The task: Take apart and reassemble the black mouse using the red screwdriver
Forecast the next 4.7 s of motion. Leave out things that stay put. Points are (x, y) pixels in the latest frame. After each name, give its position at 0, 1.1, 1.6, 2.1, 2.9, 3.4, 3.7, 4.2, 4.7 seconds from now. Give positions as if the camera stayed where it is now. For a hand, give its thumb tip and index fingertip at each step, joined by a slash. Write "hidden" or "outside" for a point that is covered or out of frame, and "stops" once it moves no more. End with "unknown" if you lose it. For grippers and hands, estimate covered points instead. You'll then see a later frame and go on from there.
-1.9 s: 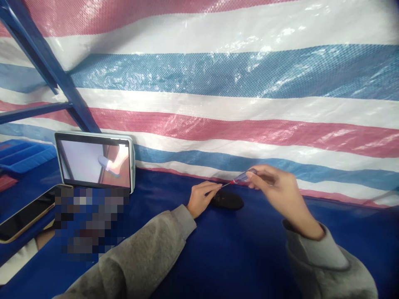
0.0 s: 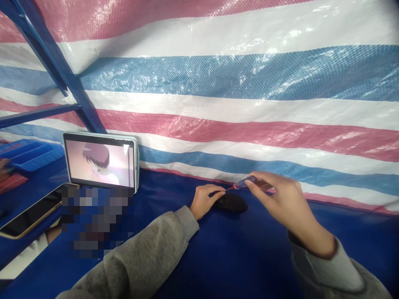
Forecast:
red screwdriver with clear handle: (239, 185) (255, 188) (251, 189) stops
left hand: (225, 192)/(227, 192) (236, 211)/(236, 194) stops
right hand: (249, 182)/(247, 180) (260, 181)/(258, 181) (256, 182)/(256, 184) (256, 184)/(253, 183) (253, 183)/(251, 185) (251, 181)/(252, 185) (256, 184)/(251, 182) (250, 182)/(252, 185) (248, 182)/(250, 185)

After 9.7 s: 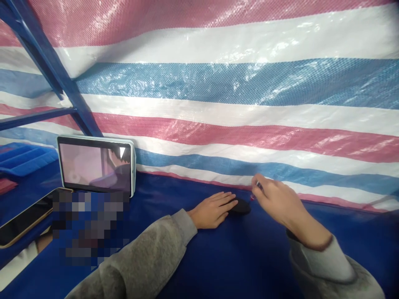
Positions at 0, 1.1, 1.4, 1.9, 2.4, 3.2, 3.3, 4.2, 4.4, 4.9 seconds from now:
right hand: (255, 185)/(254, 187) (252, 183)/(250, 183) (248, 184)/(252, 186) (254, 186)/(250, 185) (246, 184)/(252, 188) (250, 184)/(250, 183) (250, 183)/(252, 186) (254, 183)/(252, 187) (257, 186)/(251, 184) (250, 183)/(252, 187)

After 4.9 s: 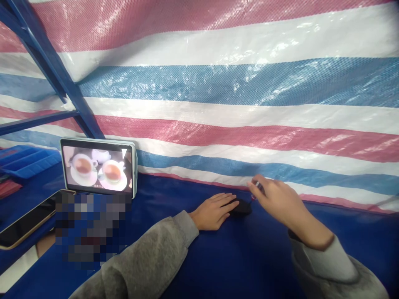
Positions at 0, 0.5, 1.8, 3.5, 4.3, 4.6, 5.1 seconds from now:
black computer mouse: (239, 208) (239, 208) (240, 207) (247, 210) (238, 204) (234, 204) (239, 205)
red screwdriver with clear handle: (254, 195) (255, 195) (255, 194) (263, 196) (260, 224) (253, 228) (250, 233)
left hand: (230, 215)/(241, 203) (230, 215)/(241, 203) (232, 217)/(241, 205) (239, 220)/(248, 209) (236, 208)/(241, 198) (230, 197)/(236, 192) (231, 202)/(236, 194)
right hand: (252, 184)/(254, 188) (252, 182)/(254, 186) (252, 185)/(252, 184) (256, 188)/(264, 191) (257, 200)/(255, 200) (253, 205)/(251, 202) (244, 209)/(243, 197)

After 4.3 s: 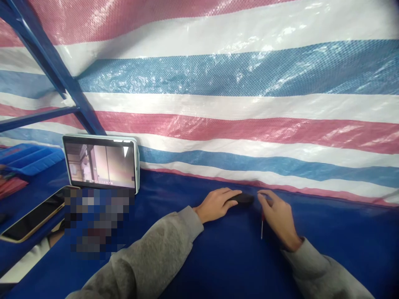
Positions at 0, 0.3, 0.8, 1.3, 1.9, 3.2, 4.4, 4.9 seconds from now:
red screwdriver with clear handle: (262, 218) (255, 221) (252, 226) stops
left hand: (238, 202)/(243, 192) (232, 192)/(237, 187) (233, 197)/(238, 189) (230, 196)/(236, 192) (228, 196)/(233, 193) (229, 196)/(231, 199) (236, 209)/(237, 194) (235, 201)/(235, 189)
right hand: (259, 194)/(257, 194) (254, 199)/(253, 196) (246, 203)/(245, 191) (245, 205)/(244, 192) (245, 205)/(244, 192) (246, 205)/(245, 193) (245, 206)/(244, 193) (247, 205)/(245, 189)

